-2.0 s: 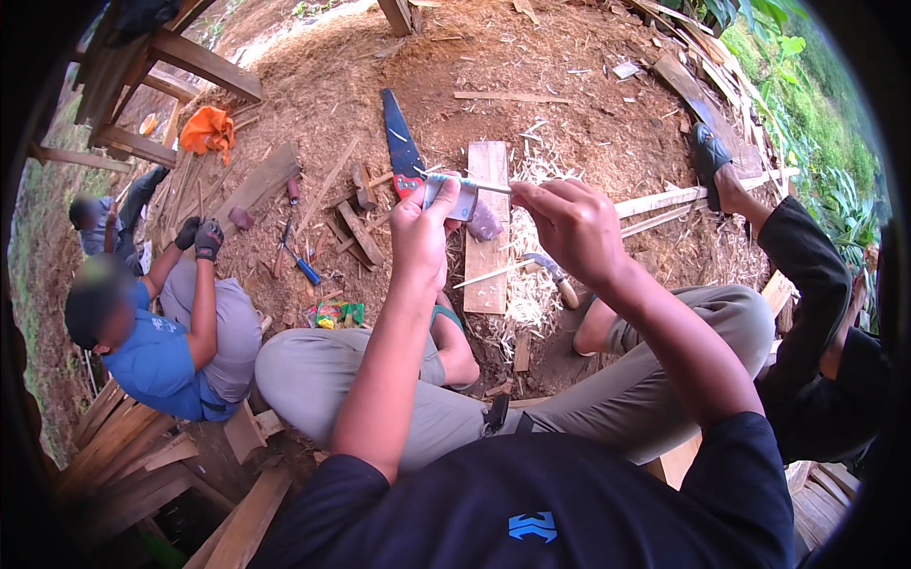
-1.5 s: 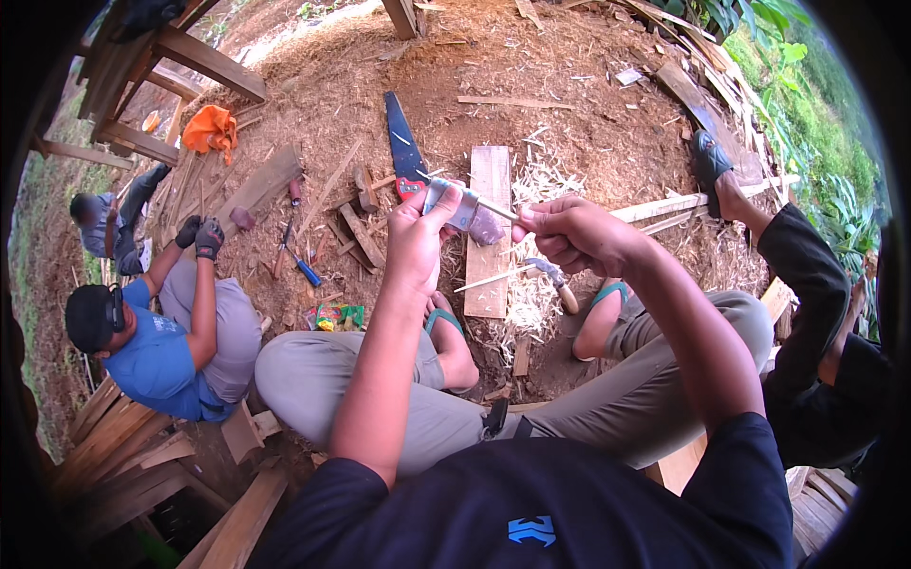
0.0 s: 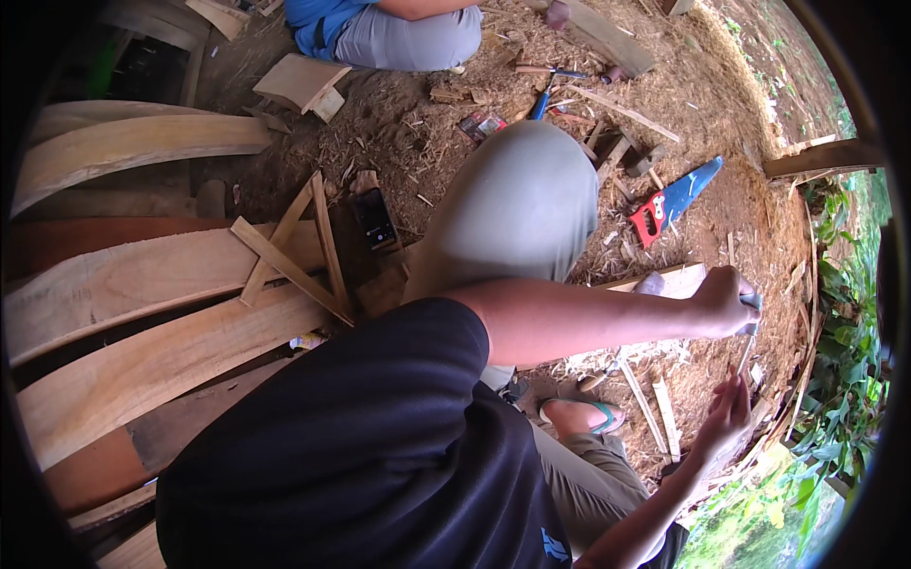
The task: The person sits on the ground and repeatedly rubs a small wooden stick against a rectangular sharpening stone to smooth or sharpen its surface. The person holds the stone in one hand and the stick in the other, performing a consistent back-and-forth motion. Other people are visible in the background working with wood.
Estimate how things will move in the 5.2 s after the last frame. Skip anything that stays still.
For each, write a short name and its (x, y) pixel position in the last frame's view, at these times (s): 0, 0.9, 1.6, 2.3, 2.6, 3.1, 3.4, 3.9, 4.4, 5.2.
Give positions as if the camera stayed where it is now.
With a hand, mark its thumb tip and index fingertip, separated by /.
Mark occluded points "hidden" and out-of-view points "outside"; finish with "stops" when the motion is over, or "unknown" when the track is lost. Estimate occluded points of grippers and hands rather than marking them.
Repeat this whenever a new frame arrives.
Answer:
thin wooden stick: (744, 354) (738, 358) (740, 357) (733, 355) (722, 355) (741, 358) (730, 362) (720, 346) (714, 355) (712, 354)
folded grey sandpaper (sharpening piece): (750, 313) (748, 316) (730, 324) (722, 316) (723, 314) (738, 318) (737, 321) (707, 312) (703, 317) (700, 316)
left hand: (755, 317)/(751, 318) (752, 322)/(749, 325) (741, 324)/(734, 323) (737, 318)/(732, 319) (735, 318)/(728, 321) (744, 322)/(740, 328) (740, 332)/(736, 328) (719, 314)/(714, 319) stops
right hand: (733, 378)/(729, 371) (730, 383)/(720, 374) (735, 395)/(741, 388) (726, 390)/(736, 380) (716, 382)/(700, 374) (730, 381)/(735, 380) (722, 381)/(708, 379) (716, 377)/(720, 372) (709, 385)/(715, 380) (711, 383)/(715, 379)

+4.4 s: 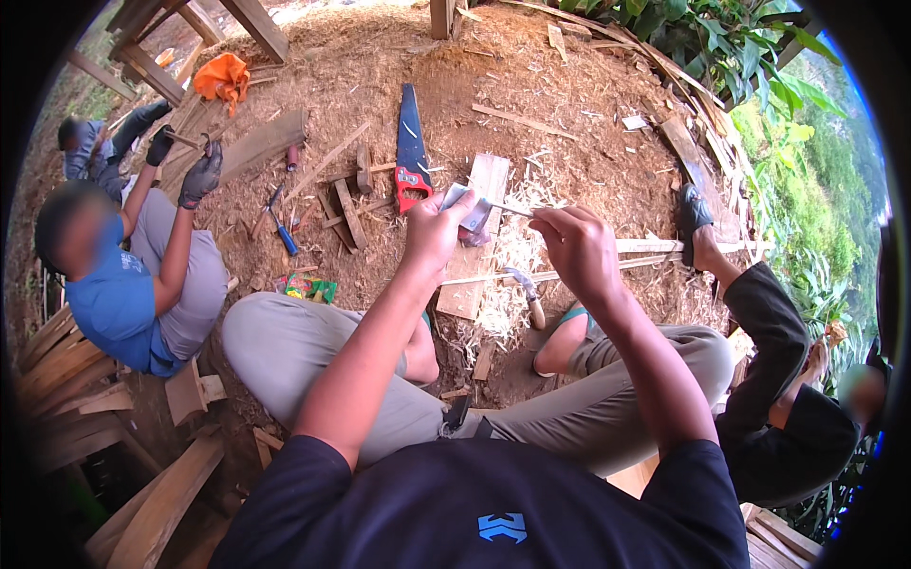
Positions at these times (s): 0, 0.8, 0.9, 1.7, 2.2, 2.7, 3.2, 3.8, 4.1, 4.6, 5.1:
thin wooden stick: (510, 209) (512, 208) (506, 209) (538, 149) (526, 137) (537, 153) (532, 150) (514, 176) (506, 187) (624, 167) (557, 198)
folded grey sandpaper (sharpening piece): (467, 206) (471, 206) (465, 210) (485, 150) (476, 141) (473, 133) (471, 131) (415, 132) (453, 152) (478, 202) (489, 207)
left hand: (473, 190)/(480, 197) (479, 191)/(483, 195) (471, 198)/(478, 202) (495, 156)/(497, 156) (486, 148)/(487, 150) (486, 143)/(485, 144) (484, 140)/(484, 144) (425, 129)/(432, 137) (453, 136)/(459, 131) (481, 206)/(479, 201) (499, 216)/(496, 212)
right hand: (543, 224)/(540, 215) (545, 220)/(542, 213) (544, 220)/(538, 211) (567, 169)/(563, 160) (556, 153)/(551, 140) (554, 162)/(548, 174) (545, 167)/(543, 167) (683, 90)/(676, 87) (543, 214)/(541, 216) (620, 196)/(617, 189) (572, 222)/(566, 219)

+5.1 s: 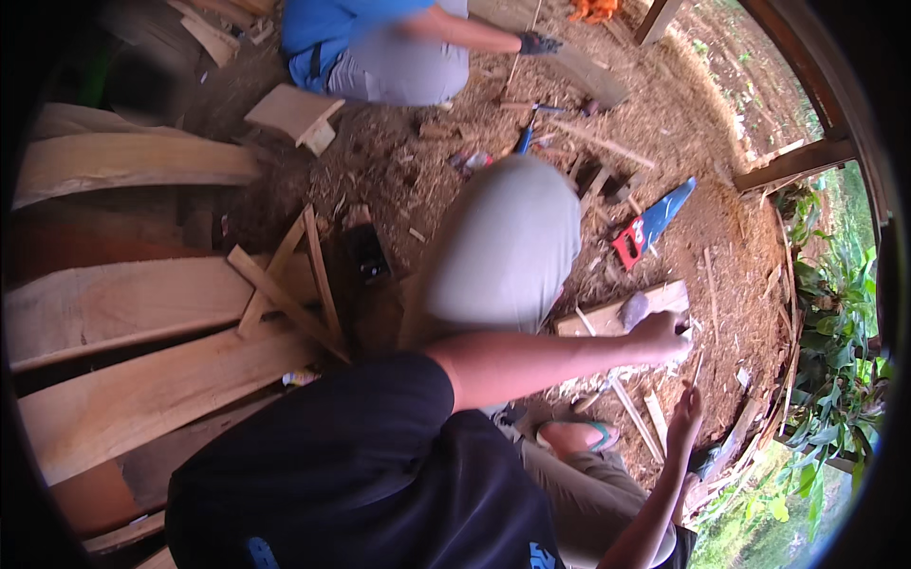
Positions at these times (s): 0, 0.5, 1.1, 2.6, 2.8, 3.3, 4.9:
thin wooden stick: (697, 370) (679, 362) (713, 363) (743, 359) (738, 359) (741, 347) (697, 381)
folded grey sandpaper (sharpening piece): (685, 333) (666, 320) (703, 338) (727, 318) (723, 326) (681, 297) (697, 349)
left hand: (687, 347)/(679, 338) (685, 317)/(674, 324) (700, 344)/(694, 348) (717, 331)/(724, 334) (712, 332)/(716, 338) (689, 287)/(686, 301) (703, 366)/(694, 361)
right hand: (689, 392)/(685, 384) (689, 383)/(685, 377) (704, 380)/(706, 371) (739, 376)/(730, 368) (732, 382)/(729, 374) (730, 385)/(736, 368) (699, 390)/(689, 388)

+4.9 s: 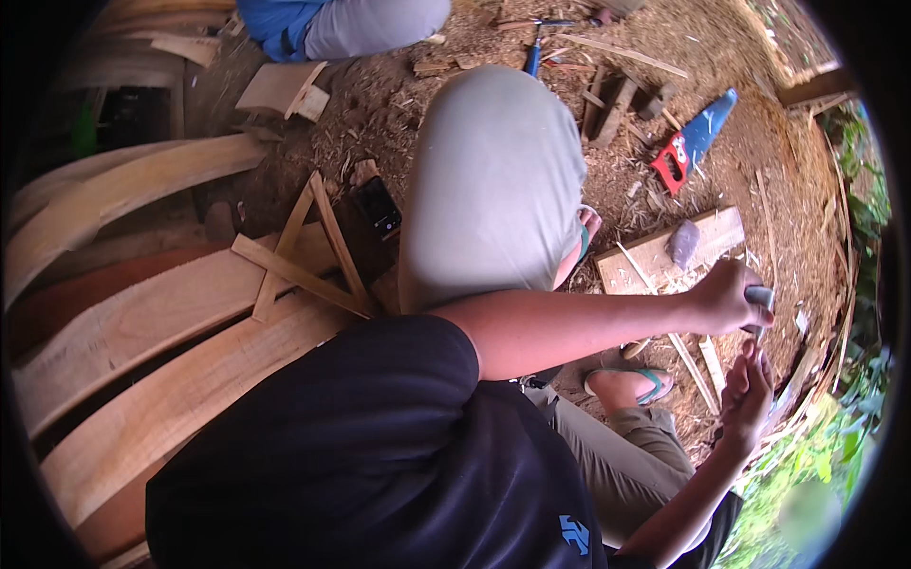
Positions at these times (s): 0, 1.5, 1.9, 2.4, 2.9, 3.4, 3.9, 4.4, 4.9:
thin wooden stick: (757, 339) (766, 299) (759, 333) (763, 298) (754, 326) (763, 303) (754, 318) hidden hidden
folded grey sandpaper (sharpening piece): (759, 303) (757, 255) (766, 285) (751, 254) (760, 277) (754, 257) (756, 267) (811, 333) hidden
left hand: (765, 325)/(754, 318) (766, 269)/(757, 270) (772, 306)/(765, 299) (761, 265)/(754, 265) (768, 293)/(759, 288) (763, 270)/(752, 267) (763, 280)/(754, 275) (799, 336)/(805, 334) (848, 339)/(856, 329)
right hand: (759, 350)/(748, 347) (753, 329)/(760, 315) (750, 356)/(744, 356) (755, 330)/(766, 318) (749, 352)/(739, 350) (754, 331)/(767, 318) (750, 342)/(738, 346) (775, 372)/(770, 377) (833, 403)/(828, 405)

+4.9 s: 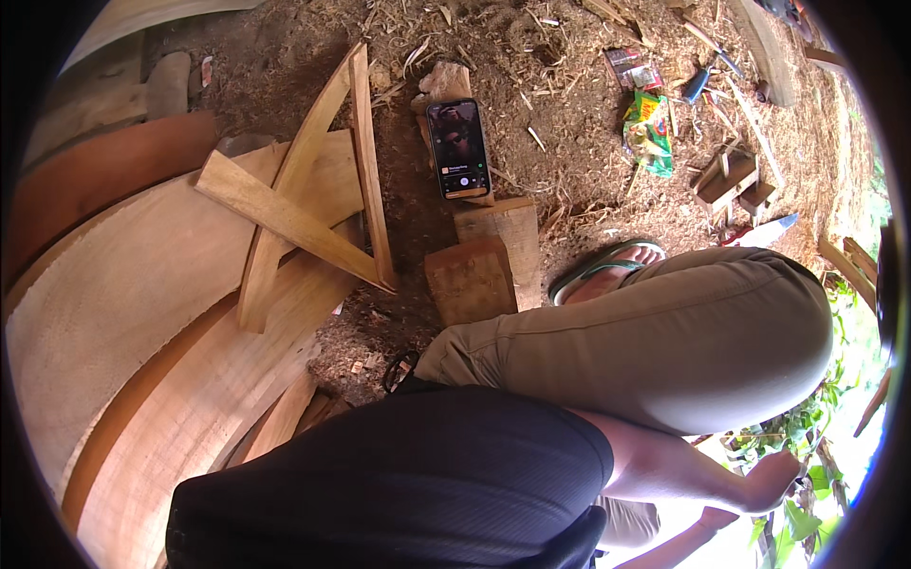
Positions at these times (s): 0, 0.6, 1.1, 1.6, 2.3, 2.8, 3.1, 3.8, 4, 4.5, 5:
thin wooden stick: hidden hidden hidden hidden hidden (753, 435) (739, 411) (785, 453) (792, 450) (786, 453) (778, 443)
folded grey sandpaper (sharpening piece): hidden hidden hidden hidden hidden (772, 419) (754, 382) (789, 404) (770, 428) (779, 423) (770, 414)
left hand: (781, 487)/(787, 487) (789, 477)/(799, 470) (776, 490)/(785, 488) (788, 478)/(790, 481) (792, 439)/(796, 442) (773, 427)/(769, 422) (761, 391)/(756, 382) (793, 418)/(789, 403) (771, 447)/(770, 428) (827, 456)/(856, 402) (576, 319)/(576, 288)
right hand: (744, 490)/(741, 490) (751, 508)/(747, 513) (746, 513)/(746, 508) (750, 518)/(750, 516) (768, 488)/(767, 480) (743, 457)/(749, 449) (728, 428)/(721, 419) (761, 473)/(765, 463) (761, 457)/(774, 446) (771, 442)/(776, 428) (765, 432)/(768, 419)

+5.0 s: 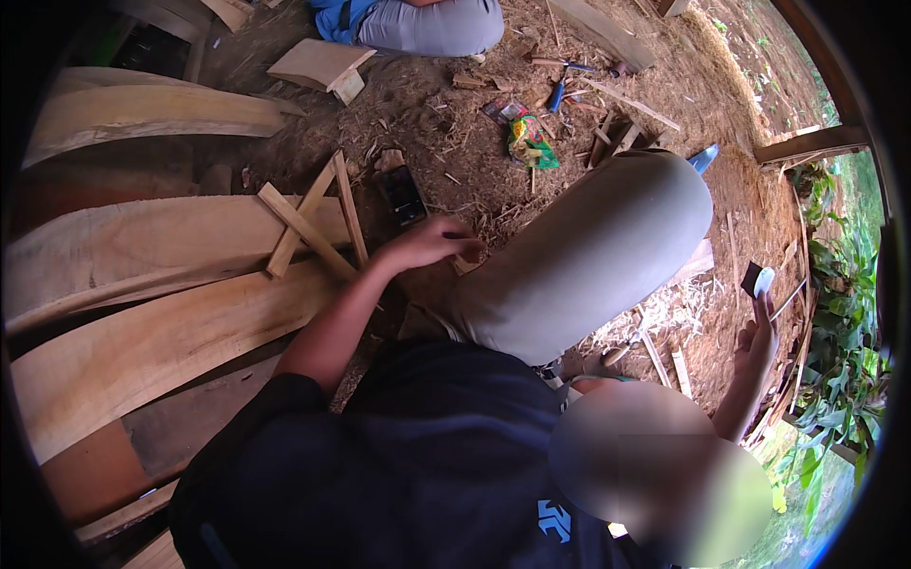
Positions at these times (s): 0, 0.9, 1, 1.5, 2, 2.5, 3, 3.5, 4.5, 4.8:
thin wooden stick: (789, 299) (789, 313) (798, 320) (790, 302) (793, 333) (788, 314) (758, 301) (736, 297) (758, 315) (761, 309)
folded grey sandpaper (sharpening piece): (757, 280) (764, 291) (772, 296) (752, 291) (758, 314) (751, 300) (732, 252) (733, 269) (761, 273) (759, 271)
left hand: (478, 246)/(481, 238) (393, 159)/(378, 134) (450, 91)/(436, 68) (742, 272)/(756, 254) (497, 101)/(503, 107) (787, 258)/(779, 202) (747, 247)/(740, 249) (747, 260)/(742, 261) (760, 291)/(756, 280) (760, 287)/(755, 277)
right hand: (763, 297)/(764, 290) (767, 308)/(767, 302) (776, 314)/(780, 306) (758, 306)/(761, 303) (765, 333)/(768, 325) (759, 317)/(758, 311) (749, 332)/(749, 326) (732, 326)/(735, 321) (758, 328)/(754, 323) (758, 327)/(760, 321)

